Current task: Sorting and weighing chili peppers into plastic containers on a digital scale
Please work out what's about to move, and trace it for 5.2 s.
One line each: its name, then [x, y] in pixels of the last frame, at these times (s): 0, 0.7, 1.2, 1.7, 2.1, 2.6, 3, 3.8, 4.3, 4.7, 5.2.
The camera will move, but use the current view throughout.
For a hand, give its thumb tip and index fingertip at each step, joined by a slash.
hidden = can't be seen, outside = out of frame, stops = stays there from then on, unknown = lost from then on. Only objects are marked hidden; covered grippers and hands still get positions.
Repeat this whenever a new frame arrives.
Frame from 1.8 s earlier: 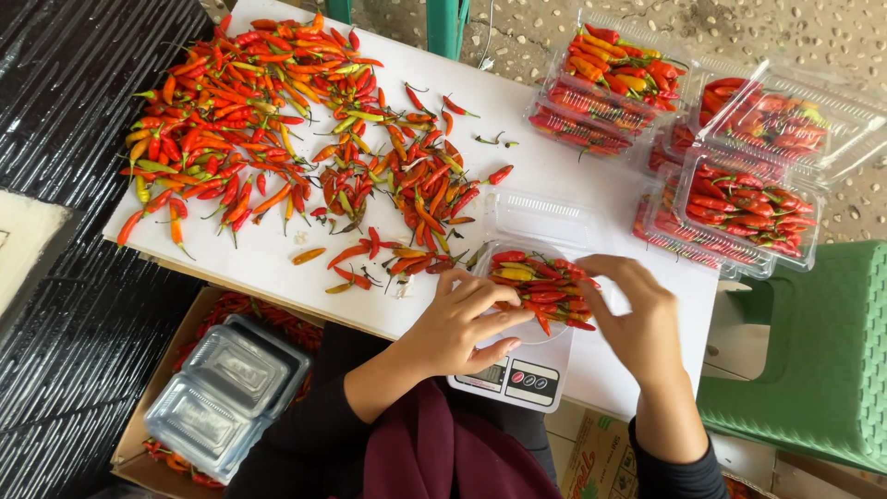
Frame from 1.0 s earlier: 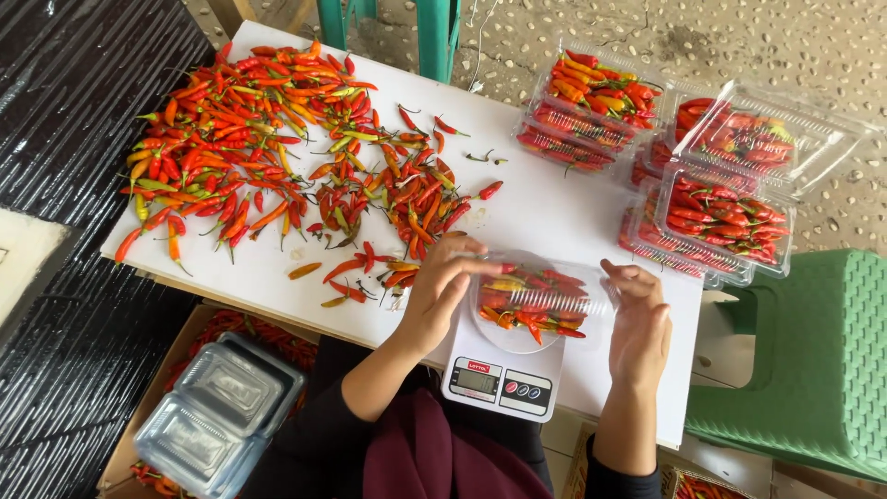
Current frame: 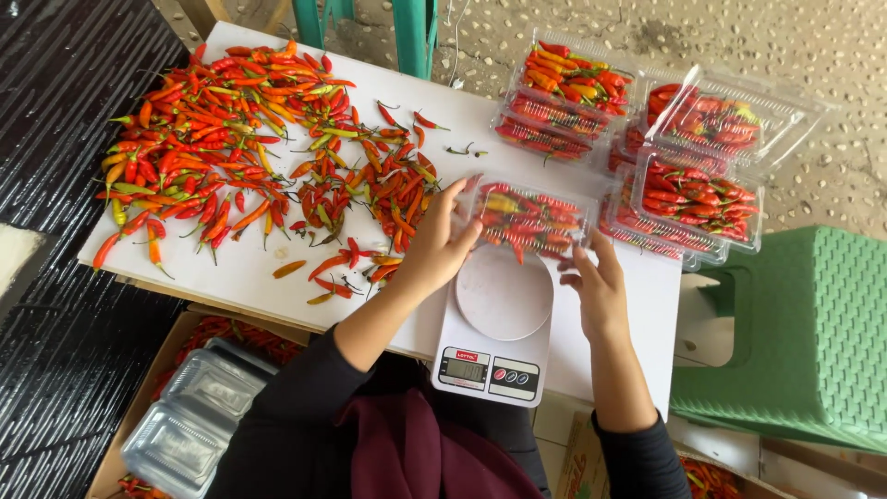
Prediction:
clear plastic clamshell container full of chilies: [528, 222] [528, 191] [529, 190] [531, 193] [530, 193] [531, 192] [534, 193] [514, 196] stops
clear plastic clamshell container: [198, 420] [198, 420] [198, 420] [198, 420] [198, 420] [198, 420] [198, 420] [198, 420] [171, 437] [184, 430] [183, 433]
left hand: [476, 221]/[460, 180] [514, 222]/[493, 158] [526, 217]/[506, 160] [514, 221]/[518, 171] [498, 217]/[508, 183] [500, 216]/[510, 179] [503, 218]/[511, 161] [143, 430]/[112, 403] [258, 424]/[246, 406] [250, 428]/[240, 421] [246, 421]/[241, 418]
right hand: [580, 251]/[582, 228] [554, 242]/[588, 206] [550, 246]/[589, 210] [554, 246]/[592, 210] [551, 251]/[575, 217] [552, 249]/[577, 214] [561, 245]/[588, 209] [321, 340]/[300, 329] [187, 409]/[180, 416] [251, 409]/[237, 412] [236, 414]/[235, 416]

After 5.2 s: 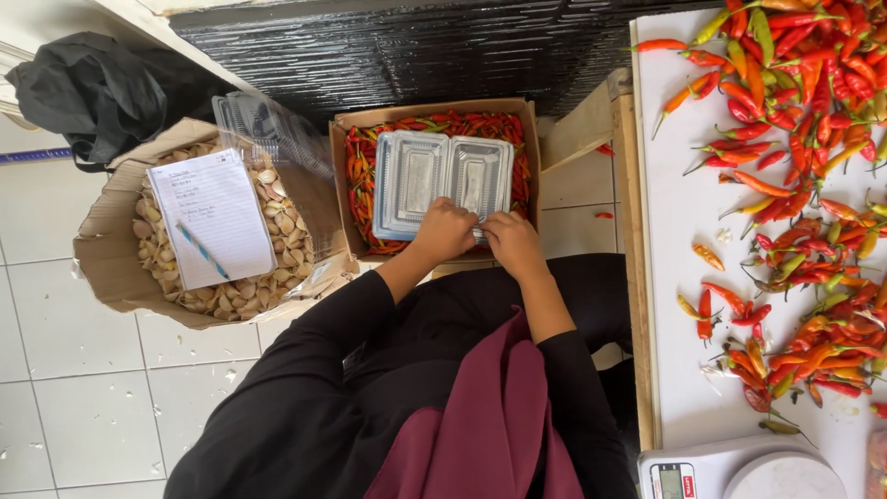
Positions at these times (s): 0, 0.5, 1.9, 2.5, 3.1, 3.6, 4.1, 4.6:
clear plastic clamshell container: [445, 186] [445, 184] outside outside stops
left hand: [471, 231]/[471, 225] [471, 212]/[468, 213] [849, 475]/[867, 488] [839, 479]/[842, 478] [836, 480]/[850, 485] stops
right hand: [486, 231]/[482, 229] [493, 225]/[495, 197] outside outside [868, 385]/[861, 373] [877, 366]/outside outside outside

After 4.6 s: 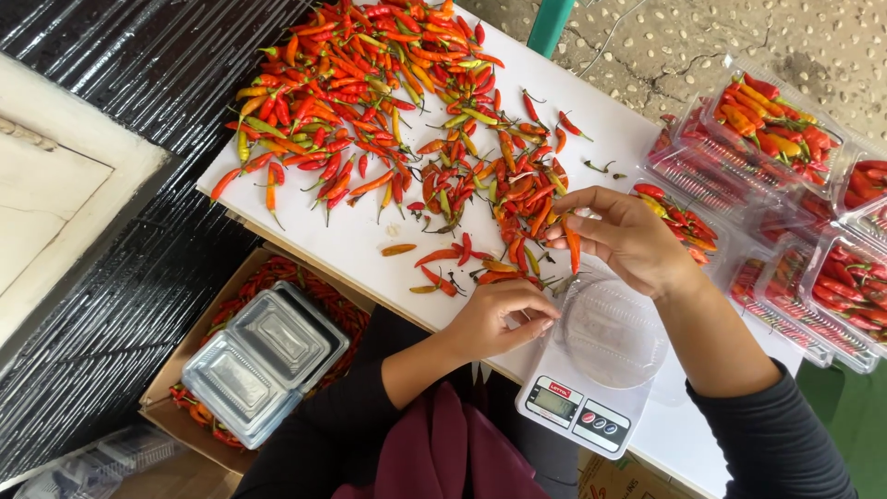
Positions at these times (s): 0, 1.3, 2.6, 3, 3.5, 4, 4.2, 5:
orange-red chili pepper: [572, 245] [608, 301] [577, 311] [582, 296] [586, 300] stops
left hand: [549, 320]/[558, 314] [553, 323]/[561, 317] [565, 358]/[577, 302] [542, 318]/[552, 277] [499, 295]/[506, 274] stops
right hand: [570, 222]/[556, 210] [602, 308]/[589, 287] [605, 330]/[594, 331] [599, 308]/[592, 305] [495, 194]/[492, 182] [500, 192]/[503, 176] [487, 181]/[475, 158] [484, 164]/[472, 152]

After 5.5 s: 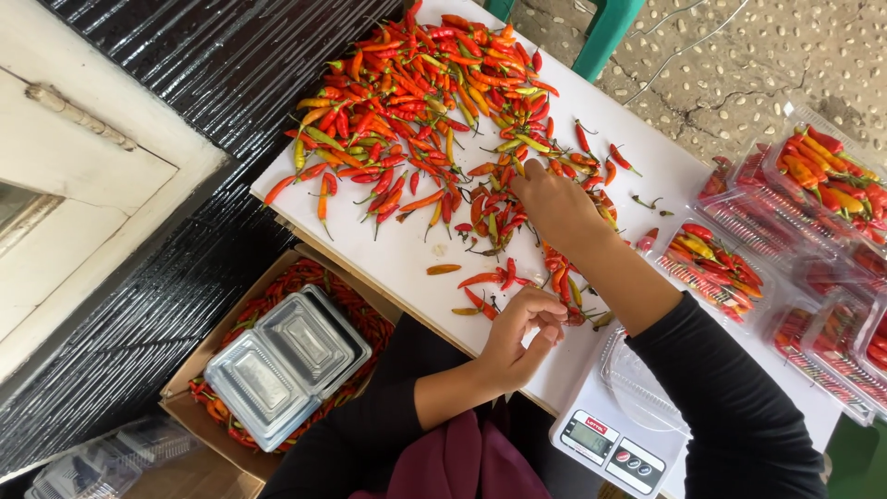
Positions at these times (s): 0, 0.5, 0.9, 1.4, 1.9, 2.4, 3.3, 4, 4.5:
small bunch of orange and green chilies: [516, 176] [508, 178] [604, 218] [655, 347] [662, 349] [662, 354] [658, 358] [640, 358] [627, 360]
left hand: [550, 326]/[562, 311] [550, 325]/[562, 311] [553, 327]/[565, 314] [587, 360]/[602, 352] [592, 351]/[606, 349] [593, 349]/[605, 351] [609, 362]/[614, 364] [617, 372]/[621, 371] [615, 368]/[619, 365]
right hand: [541, 205]/[524, 195] [529, 204]/[515, 196] [601, 229]/[603, 203] [669, 366]/[667, 352] [683, 361]/[681, 346] [677, 373]/[675, 370] [686, 373]/[695, 368] [668, 377]/[660, 358] [652, 366]/[647, 356]

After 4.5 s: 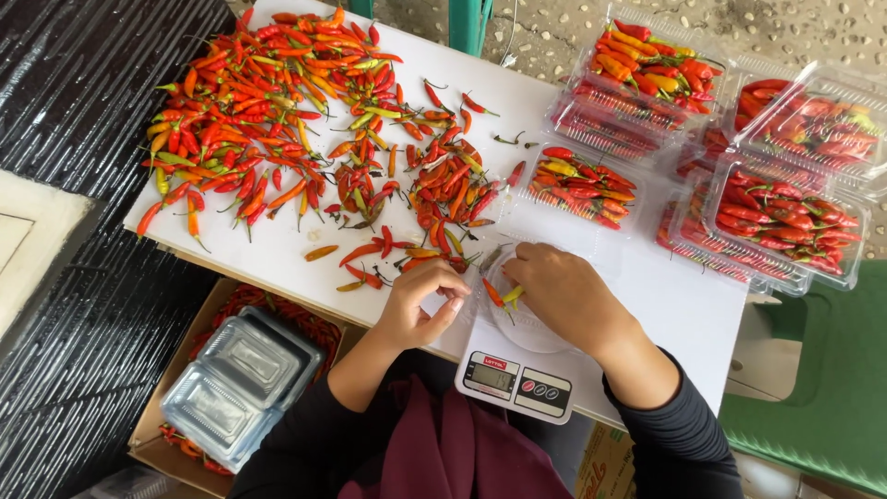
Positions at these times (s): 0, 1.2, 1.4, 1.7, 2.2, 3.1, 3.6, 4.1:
left hand: [463, 299]/[470, 296] [460, 296]/[467, 295] [459, 296]/[466, 295] [450, 292]/[460, 287] [416, 243]/[437, 229] [434, 229]/[460, 227] [446, 234]/[453, 239] [440, 233]/[454, 237]
right hand: [527, 292]/[518, 284] [492, 300]/[501, 285] [502, 293]/[501, 282] [514, 295]/[514, 289] [525, 300]/[513, 273] [533, 293]/[524, 262] [534, 291]/[528, 261] [544, 289]/[532, 260]

